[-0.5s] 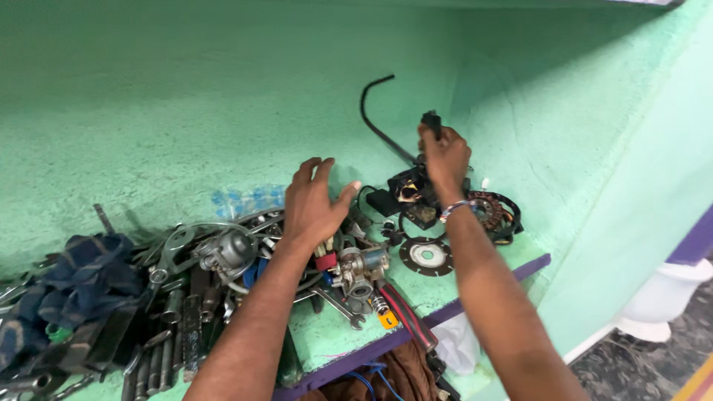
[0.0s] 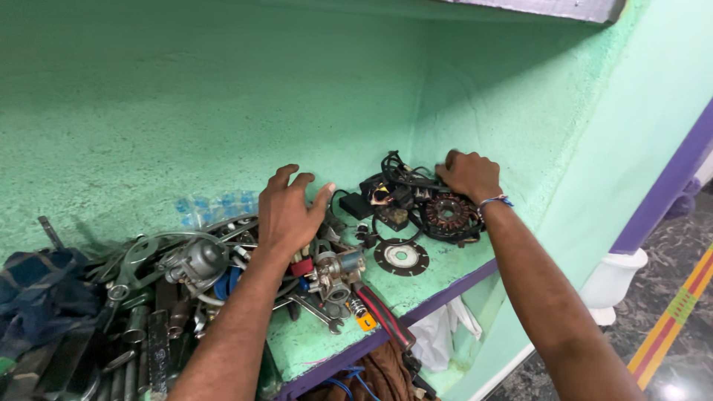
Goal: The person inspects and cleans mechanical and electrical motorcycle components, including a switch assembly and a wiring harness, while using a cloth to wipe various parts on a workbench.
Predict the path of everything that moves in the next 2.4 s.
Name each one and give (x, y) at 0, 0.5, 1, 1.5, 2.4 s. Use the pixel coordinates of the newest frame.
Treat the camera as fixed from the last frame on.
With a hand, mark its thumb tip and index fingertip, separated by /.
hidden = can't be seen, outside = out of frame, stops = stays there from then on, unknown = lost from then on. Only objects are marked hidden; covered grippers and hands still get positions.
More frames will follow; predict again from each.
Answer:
black ignition cable with plug cap: (429, 176) (414, 176) (414, 183) stops
left hand: (330, 190)/(310, 178) (332, 195)/(315, 188) (328, 193)/(313, 186) (310, 191)/(295, 181) (132, 236)/(129, 241)
right hand: (437, 167)/(450, 168) (431, 185)/(432, 179) (427, 197)/(430, 182) (447, 197)/(452, 170) (319, 241)/(319, 228)

